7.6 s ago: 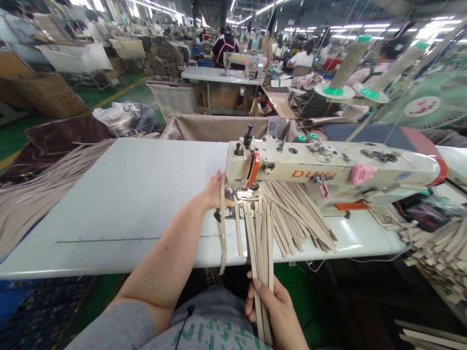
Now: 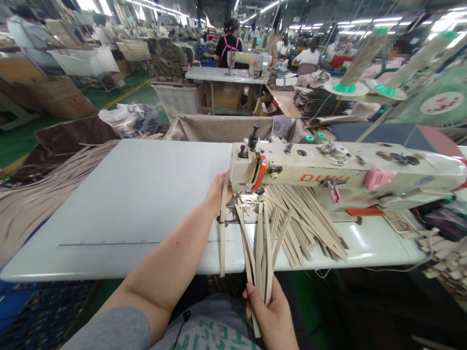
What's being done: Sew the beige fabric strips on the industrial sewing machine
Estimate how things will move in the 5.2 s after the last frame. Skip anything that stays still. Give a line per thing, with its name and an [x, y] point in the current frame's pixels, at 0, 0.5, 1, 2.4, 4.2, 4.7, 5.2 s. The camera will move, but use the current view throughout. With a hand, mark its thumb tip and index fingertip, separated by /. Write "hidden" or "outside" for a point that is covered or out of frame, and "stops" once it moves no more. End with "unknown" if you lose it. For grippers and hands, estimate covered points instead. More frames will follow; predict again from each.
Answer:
bundle of beige fabric strips: [262, 262] [263, 264] [277, 269] [269, 269] [265, 261] stops
right hand: [248, 276]/[251, 279] [250, 280]/[251, 282] [269, 285]/[259, 288] [260, 291]/[257, 296] [251, 269]/[253, 268] [249, 267]/[253, 268] [251, 269]/[253, 272]

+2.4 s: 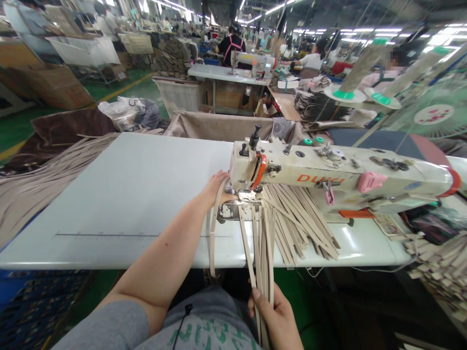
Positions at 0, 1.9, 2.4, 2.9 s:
right hand: [254, 284]/[251, 290] [247, 265]/[248, 263] [245, 262]/[248, 263] [246, 264]/[248, 267]

